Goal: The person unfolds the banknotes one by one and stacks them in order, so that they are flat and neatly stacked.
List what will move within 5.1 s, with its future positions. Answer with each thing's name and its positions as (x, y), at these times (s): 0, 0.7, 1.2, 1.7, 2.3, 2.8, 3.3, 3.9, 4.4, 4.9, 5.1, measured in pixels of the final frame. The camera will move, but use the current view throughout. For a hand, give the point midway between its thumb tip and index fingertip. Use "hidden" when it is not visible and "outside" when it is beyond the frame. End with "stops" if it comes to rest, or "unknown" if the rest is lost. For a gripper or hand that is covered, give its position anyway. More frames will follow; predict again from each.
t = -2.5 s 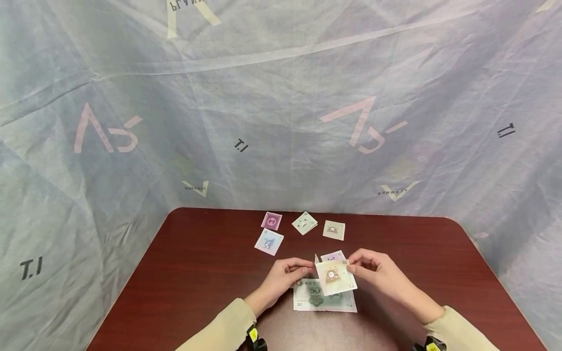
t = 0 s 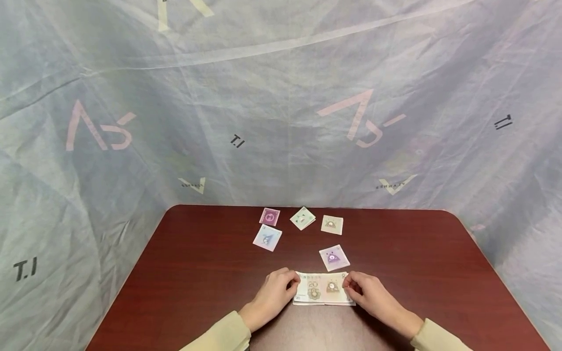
blue 10 banknote: (268, 237) (268, 237) (268, 237) (268, 237) (268, 237) (268, 237) (268, 237) (268, 236) (272, 241) (280, 240) (284, 241)
left hand: (297, 285) (298, 286) (300, 288) (301, 289) (299, 289) (276, 255) (257, 243) (257, 243) (258, 242) (265, 242) (269, 242)

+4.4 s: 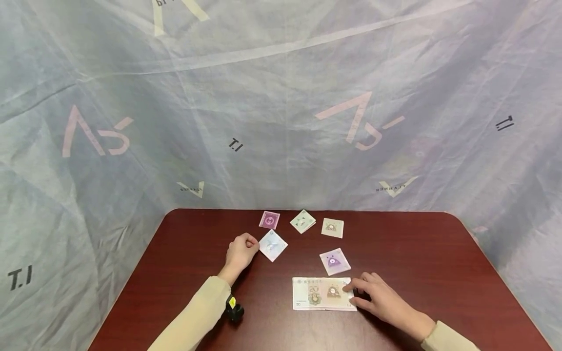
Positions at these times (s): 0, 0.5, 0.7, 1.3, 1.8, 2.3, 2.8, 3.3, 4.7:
blue 10 banknote: (272, 245) (280, 244) (284, 245) (299, 257) (311, 269) (318, 273) (319, 276) (320, 277) (324, 271)
left hand: (258, 246) (265, 245) (269, 246) (283, 258) (295, 269) (301, 272) (303, 274) (305, 274) (309, 271)
right hand: (349, 297) (349, 297) (349, 297) (349, 297) (349, 297) (342, 279) (338, 279) (339, 279) (342, 274)

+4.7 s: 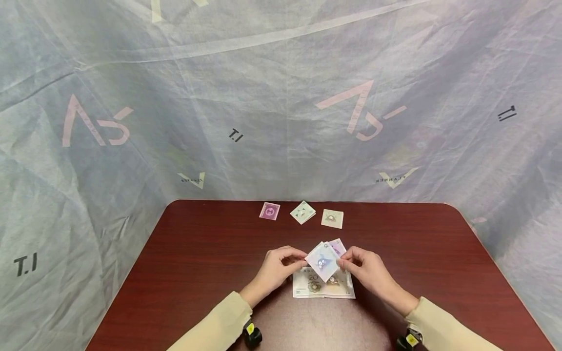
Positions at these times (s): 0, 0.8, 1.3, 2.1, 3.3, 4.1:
blue 10 banknote: (323, 261) (318, 257) (320, 257) (325, 259) (322, 272) (323, 280)
left hand: (308, 261) (304, 258) (299, 255) (299, 250) (300, 272) (300, 280)
right hand: (341, 265) (344, 255) (349, 255) (349, 260) (347, 275) (347, 283)

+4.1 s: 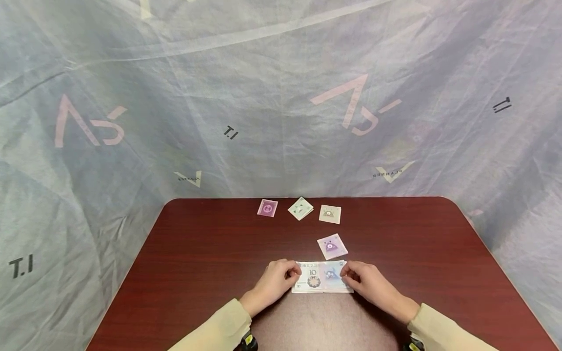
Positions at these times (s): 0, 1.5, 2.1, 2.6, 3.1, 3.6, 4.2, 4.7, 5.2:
purple 5 banknote: (332, 247) (332, 247) (332, 247) (332, 247) (332, 247) (330, 242) (332, 239) (337, 231) (340, 231)
right hand: (345, 278) (343, 277) (343, 277) (344, 252) (341, 245) (341, 243) (343, 238) (349, 232) (353, 230)

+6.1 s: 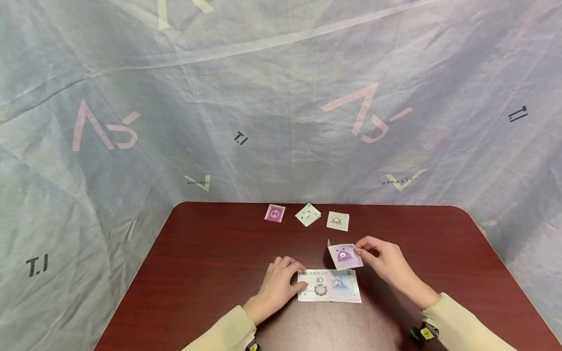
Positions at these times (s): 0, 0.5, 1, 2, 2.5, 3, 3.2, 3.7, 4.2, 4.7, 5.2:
purple 5 banknote: (345, 255) (339, 263) (335, 263) (329, 281) (329, 282) stops
left hand: (307, 279) (313, 259) (314, 260) (305, 279) (303, 279) (304, 279) (303, 279) (303, 279) (304, 282) (307, 292) (307, 286)
right hand: (357, 252) (354, 258) (356, 256) (352, 282) (349, 282) (350, 282) (349, 283) (349, 282) (348, 284) (349, 294) (350, 293)

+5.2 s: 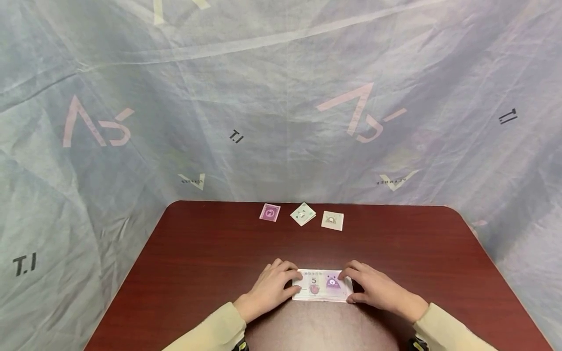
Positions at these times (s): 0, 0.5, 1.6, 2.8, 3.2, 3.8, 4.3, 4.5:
right hand: (344, 292) (344, 292) (344, 286) (339, 242) (334, 216) (316, 210) (311, 209) (309, 208)

